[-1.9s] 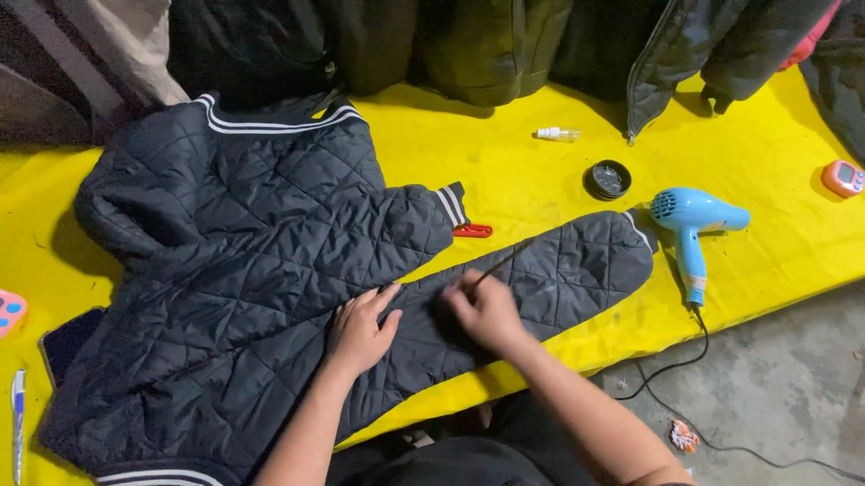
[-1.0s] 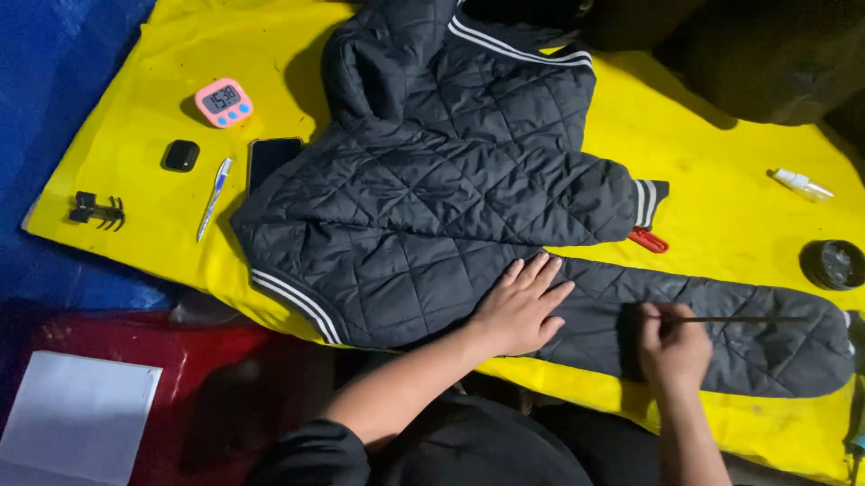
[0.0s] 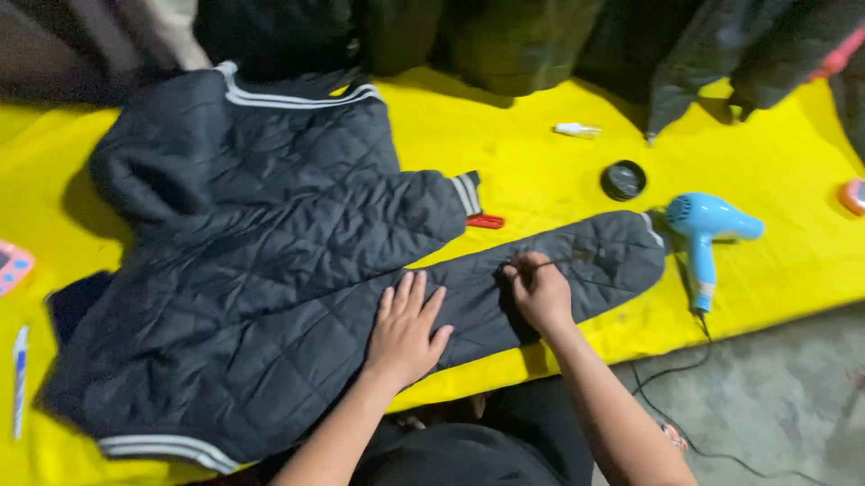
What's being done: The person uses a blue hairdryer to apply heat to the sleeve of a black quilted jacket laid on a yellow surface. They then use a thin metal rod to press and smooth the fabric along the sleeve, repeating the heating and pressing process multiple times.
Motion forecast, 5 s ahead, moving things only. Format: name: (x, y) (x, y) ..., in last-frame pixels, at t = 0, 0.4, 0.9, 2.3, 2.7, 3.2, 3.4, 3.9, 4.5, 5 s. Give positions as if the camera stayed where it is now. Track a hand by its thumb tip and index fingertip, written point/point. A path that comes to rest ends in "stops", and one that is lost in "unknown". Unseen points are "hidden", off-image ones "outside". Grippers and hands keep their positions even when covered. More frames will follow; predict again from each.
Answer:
thin metal rod with padded tip: (557, 261) (491, 266) (489, 273) (540, 238) (553, 234) (545, 245) (518, 257) (539, 254) (546, 275) (551, 292)
right hand: (504, 271)/(510, 267) (457, 281)/(463, 272) (448, 285)/(455, 279) (484, 251)/(488, 249) (501, 243)/(507, 241) (507, 251)/(509, 246) (481, 261)/(485, 257) (500, 263)/(501, 263) (476, 309)/(481, 304) (500, 297)/(506, 288)

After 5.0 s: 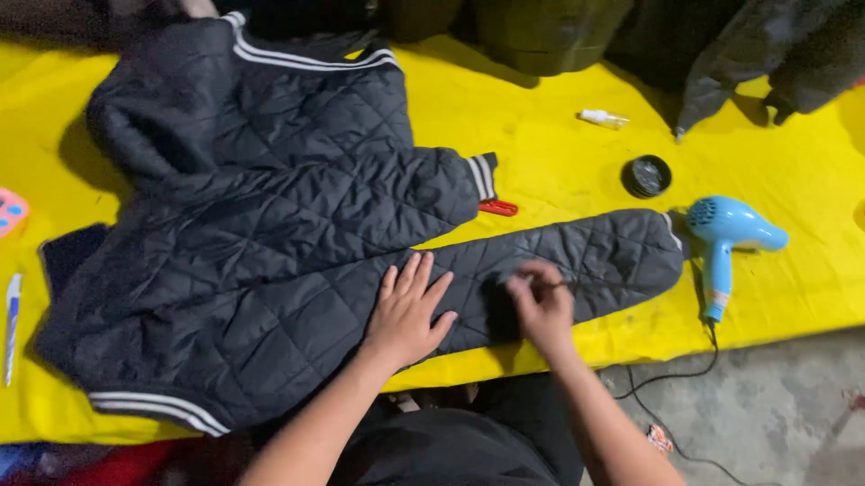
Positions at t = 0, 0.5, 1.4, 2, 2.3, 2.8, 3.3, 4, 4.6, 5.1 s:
thin metal rod with padded tip: (561, 283) (576, 268) (606, 262) (529, 267) (502, 302) (483, 307) (466, 295) (474, 222) (458, 287) (458, 264)
left hand: (454, 315)/(450, 275) (454, 315)/(449, 274) (456, 313)/(451, 273) (452, 316)/(451, 275) (447, 318)/(452, 276) (441, 315)/(453, 280) (418, 283)/(422, 258) (395, 261)/(409, 254) (389, 257)/(410, 247) (385, 254)/(404, 243)
right hand: (507, 284)/(515, 275) (535, 266)/(545, 264) (537, 268)/(547, 264) (462, 292)/(470, 284) (456, 308)/(463, 303) (455, 322)/(461, 313) (434, 317)/(442, 304) (414, 265)/(418, 257) (390, 293)/(392, 285) (392, 274)/(399, 267)

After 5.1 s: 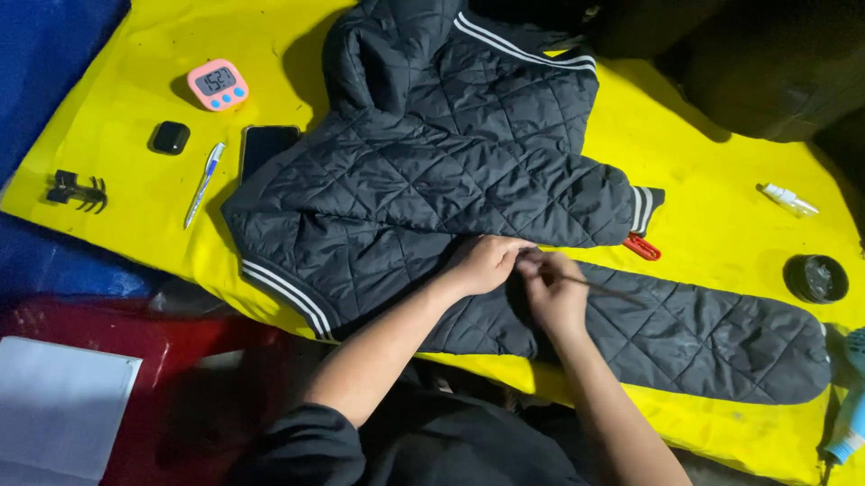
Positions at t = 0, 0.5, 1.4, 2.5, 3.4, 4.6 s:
blue hairdryer: (856, 385) (856, 385) (856, 385) (856, 385) outside (669, 383)
thin metal rod with padded tip: (589, 285) (593, 271) (538, 287) (668, 240) (662, 245) (662, 245)
left hand: (519, 246)/(539, 244) (520, 253)/(541, 246) (527, 255)/(546, 248) (537, 266)/(547, 248) (531, 265)/(539, 246) (575, 323)/(586, 282)
right hand: (518, 267)/(526, 264) (539, 255)/(547, 254) (524, 303)/(524, 301) (676, 283)/(713, 272) (859, 418)/(862, 442) (651, 463)/(648, 433)

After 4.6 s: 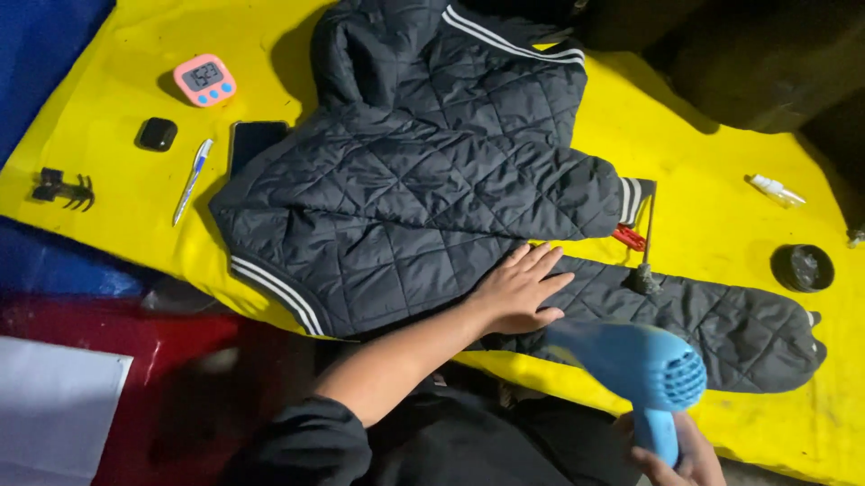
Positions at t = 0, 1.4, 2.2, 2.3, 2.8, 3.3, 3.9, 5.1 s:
blue hairdryer: (646, 370) (721, 355) (772, 382) (830, 370) (836, 374) (821, 372) (745, 383) (792, 381)
right hand: (636, 451)/(634, 422) (685, 423)/(695, 403) (727, 441)/(740, 423) (750, 430)/(777, 414) (750, 430)/(790, 410) (741, 439)/(773, 418) (723, 455)/(732, 422) (748, 440)/(755, 418)

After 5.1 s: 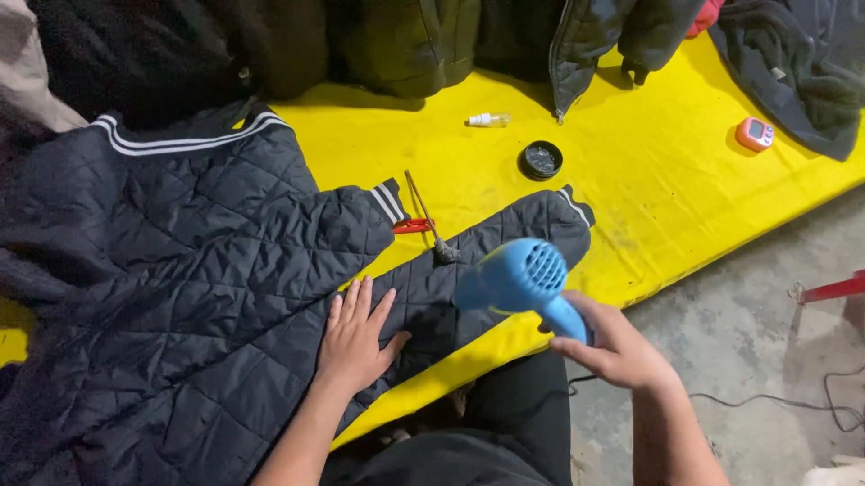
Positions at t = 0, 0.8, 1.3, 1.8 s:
blue hairdryer: (522, 281) (578, 269) (631, 244) (599, 254)
left hand: (408, 332)/(392, 289) (511, 313)/(498, 273) (516, 321)/(507, 270) (415, 346)/(396, 294)
right hand: (548, 332)/(544, 311) (589, 330)/(591, 305) (615, 315)/(636, 283) (604, 332)/(606, 298)

